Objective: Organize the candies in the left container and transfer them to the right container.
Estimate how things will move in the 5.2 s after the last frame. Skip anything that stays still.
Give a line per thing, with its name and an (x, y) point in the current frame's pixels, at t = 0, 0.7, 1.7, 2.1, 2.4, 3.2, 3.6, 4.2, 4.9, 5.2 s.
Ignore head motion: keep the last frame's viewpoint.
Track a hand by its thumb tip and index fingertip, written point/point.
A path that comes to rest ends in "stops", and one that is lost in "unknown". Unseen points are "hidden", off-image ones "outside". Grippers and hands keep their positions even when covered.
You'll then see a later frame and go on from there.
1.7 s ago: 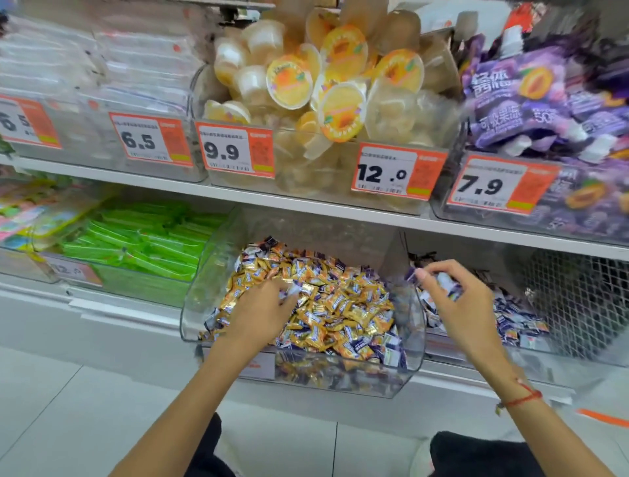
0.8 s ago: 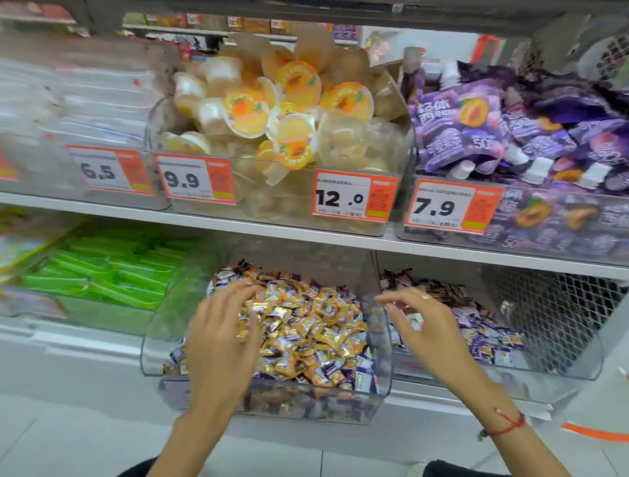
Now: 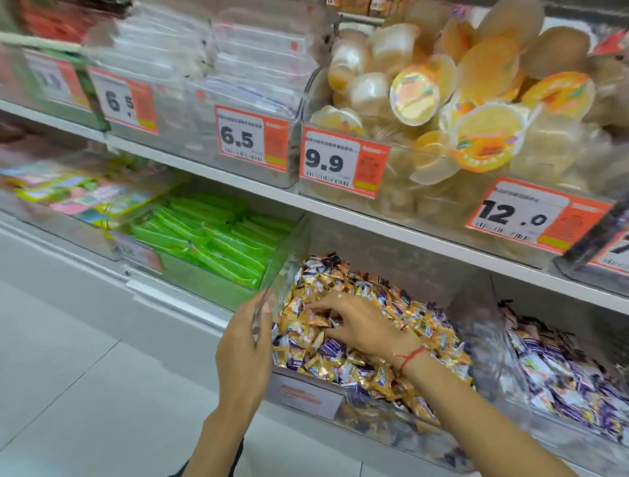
bunch of purple and white candies: hidden (342, 335) (323, 297) (343, 283) (317, 266) (412, 321) (487, 352) hidden hidden hidden
purple and white candy: hidden hidden hidden hidden hidden hidden (347, 344) (547, 351) hidden hidden
left hand: (267, 304)/(270, 289) (269, 309)/(269, 288) (251, 300)/(267, 304) (250, 296)/(267, 299) (253, 293)/(267, 296) (346, 299)/(352, 291) (358, 349)/(348, 331) (568, 356)/(561, 339) (283, 294)/(269, 263) (272, 292)/(273, 273)
right hand: (321, 328)/(305, 305) (324, 341)/(325, 333) (326, 291)/(317, 295) (347, 267)/(340, 270) (299, 267)/(313, 252) (401, 294)/(394, 321) (475, 313)/(461, 336) (516, 367)/(519, 332) (391, 297)/(380, 287) (333, 270)/(329, 252)

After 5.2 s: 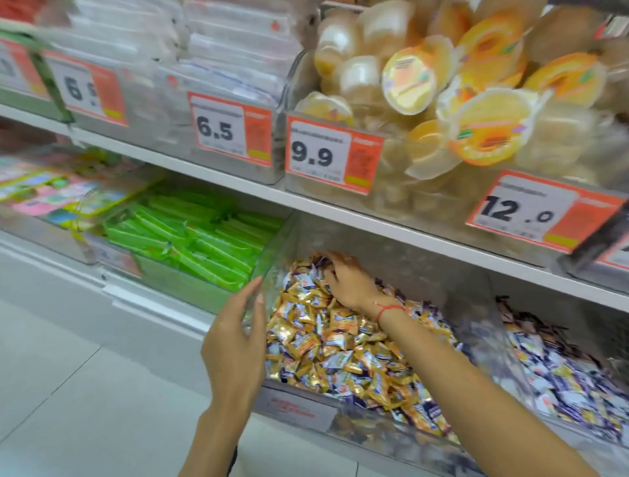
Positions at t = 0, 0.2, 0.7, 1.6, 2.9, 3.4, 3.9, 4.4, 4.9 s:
bunch of purple and white candies: hidden (317, 279) (334, 301) (331, 282) hidden hidden hidden hidden hidden
bunch of purple and white candies: hidden hidden hidden hidden hidden hidden (310, 283) (403, 293) (381, 304)
left hand: (260, 298)/(261, 277) (262, 297)/(263, 276) (262, 298)/(263, 276) (262, 296)/(263, 276) (261, 299)/(264, 281) (259, 302)/(261, 280) (267, 292)/(263, 276) (366, 290)/(371, 274) (340, 333)/(339, 332)
right hand: (326, 269)/(321, 250) (318, 281)/(316, 272) (333, 299)/(318, 278) (326, 270)/(326, 282) (514, 354)/(513, 320) (339, 274)/(331, 264) (301, 289)/(313, 282) (387, 295)/(385, 286) (366, 312)/(371, 302)

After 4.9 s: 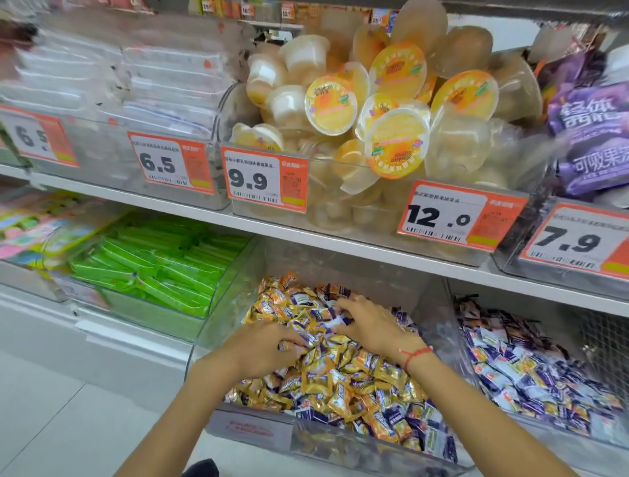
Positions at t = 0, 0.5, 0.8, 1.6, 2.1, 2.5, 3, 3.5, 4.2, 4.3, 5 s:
bunch of purple and white candies: (345, 315) (356, 300) (326, 316) (372, 344) (512, 330) hidden hidden hidden hidden hidden hidden
bunch of purple and white candies: hidden hidden hidden hidden hidden hidden hidden (403, 348) (406, 336) (411, 336) (405, 363)
left hand: (301, 348)/(303, 347) (305, 332)/(305, 325) (291, 345)/(291, 316) (366, 365)/(361, 329) (322, 352)/(326, 326) (338, 355)/(340, 327) (380, 410)/(379, 377) (351, 351)/(355, 332) (347, 355)/(353, 340) (380, 384)/(385, 367) (341, 361)/(330, 376)
right hand: (330, 324)/(336, 313) (353, 301)/(341, 295) (313, 327)/(319, 317) (351, 338)/(350, 325) (497, 323)/(502, 312) (468, 335)/(474, 306) (425, 443)/(402, 402) (406, 341)/(392, 329) (415, 341)/(395, 337) (413, 335)/(395, 335) (393, 368)/(403, 365)

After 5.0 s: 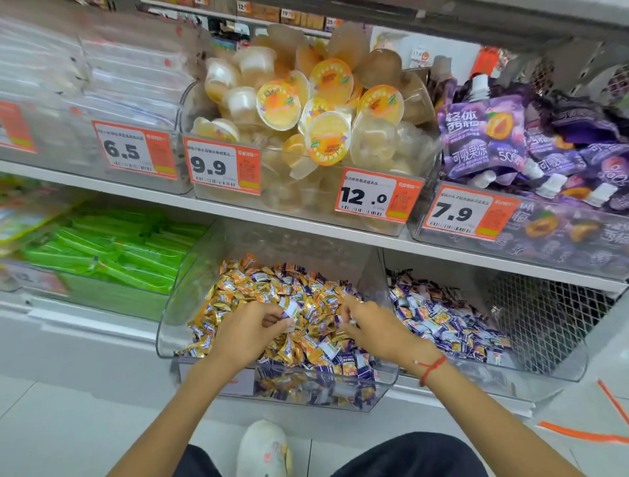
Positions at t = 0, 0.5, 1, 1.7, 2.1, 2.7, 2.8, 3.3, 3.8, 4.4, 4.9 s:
bunch of purple and white candies: (346, 318) (324, 310) hidden hidden hidden hidden hidden hidden hidden hidden hidden
purple and white candy: (290, 311) (308, 309) (419, 297) hidden hidden hidden hidden hidden hidden hidden hidden
purple and white candy: hidden hidden hidden hidden (271, 314) (242, 288) (245, 286) (275, 295) (287, 292) (275, 312) (271, 300)
bunch of purple and white candies: hidden hidden hidden hidden hidden hidden hidden hidden hidden (327, 318) (314, 304)
left hand: (295, 320)/(286, 333) (311, 315)/(311, 322) (435, 299)/(428, 288) (349, 361)/(363, 347) (281, 315)/(279, 303) (248, 289)/(246, 276) (250, 287)/(248, 274) (278, 296)/(284, 283) (290, 292)/(293, 278) (280, 312)/(287, 299) (275, 301)/(271, 309)
right hand: (337, 322)/(344, 319) (309, 290)/(301, 301) (426, 305)/(432, 295) (380, 336)/(365, 322) (372, 341)/(351, 328) (254, 316)/(246, 290) (271, 322)/(246, 302) (314, 327)/(328, 302) (338, 333)/(314, 320) (313, 327)/(318, 291) (307, 325)/(306, 274)

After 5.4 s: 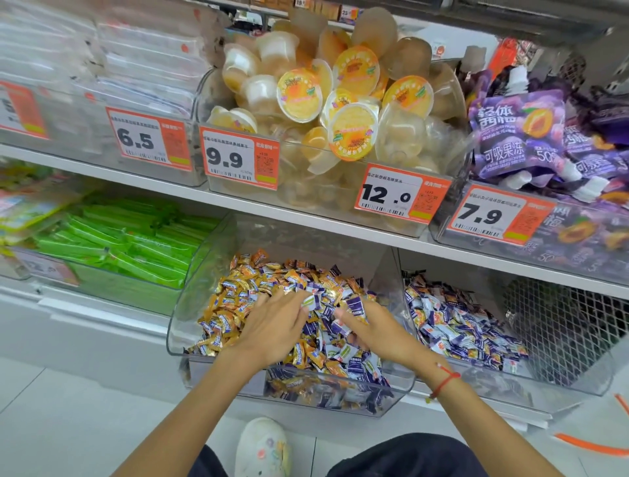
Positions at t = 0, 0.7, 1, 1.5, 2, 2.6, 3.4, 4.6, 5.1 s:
purple and white candy: (308, 303) (383, 317) (456, 305) hidden hidden hidden hidden hidden hidden
bunch of purple and white candies: hidden hidden hidden hidden hidden (337, 317) (317, 321) (391, 334) hidden
left hand: (307, 301)/(307, 298) (385, 319)/(397, 295) (449, 305)/(462, 283) (319, 330)/(329, 313) (312, 329)/(320, 318) (279, 323)/(302, 306) (293, 328)/(296, 304) (359, 311)/(355, 302) (327, 312)/(328, 292)
right hand: (332, 312)/(351, 319) (417, 314)/(422, 294) (455, 346)/(453, 316) (401, 319)/(402, 292) (426, 311)/(417, 292) (329, 321)/(324, 317) (311, 324)/(308, 308) (380, 307)/(365, 302) (420, 321)/(423, 297)

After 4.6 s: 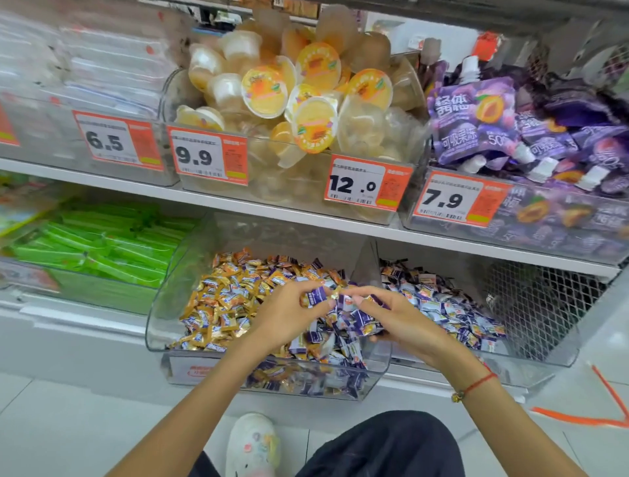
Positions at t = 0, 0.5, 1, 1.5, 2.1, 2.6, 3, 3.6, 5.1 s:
purple and white candy: (316, 297) (306, 299) (266, 312) (260, 304) (272, 308) (321, 305) hidden hidden hidden
bunch of purple and white candies: hidden hidden hidden (296, 309) (364, 277) hidden hidden hidden hidden
left hand: (334, 298)/(331, 289) (305, 301)/(306, 282) (270, 316)/(280, 302) (265, 307)/(268, 292) (279, 308)/(282, 293) (324, 307)/(325, 289) (423, 285)/(427, 264) (311, 322)/(320, 310) (285, 306)/(272, 282)
right hand: (352, 292)/(338, 288) (398, 306)/(401, 282) (329, 297)/(323, 285) (281, 321)/(288, 300) (353, 270)/(349, 261) (393, 308)/(400, 280) (449, 324)/(449, 302) (392, 293)/(388, 276) (305, 299)/(299, 287)

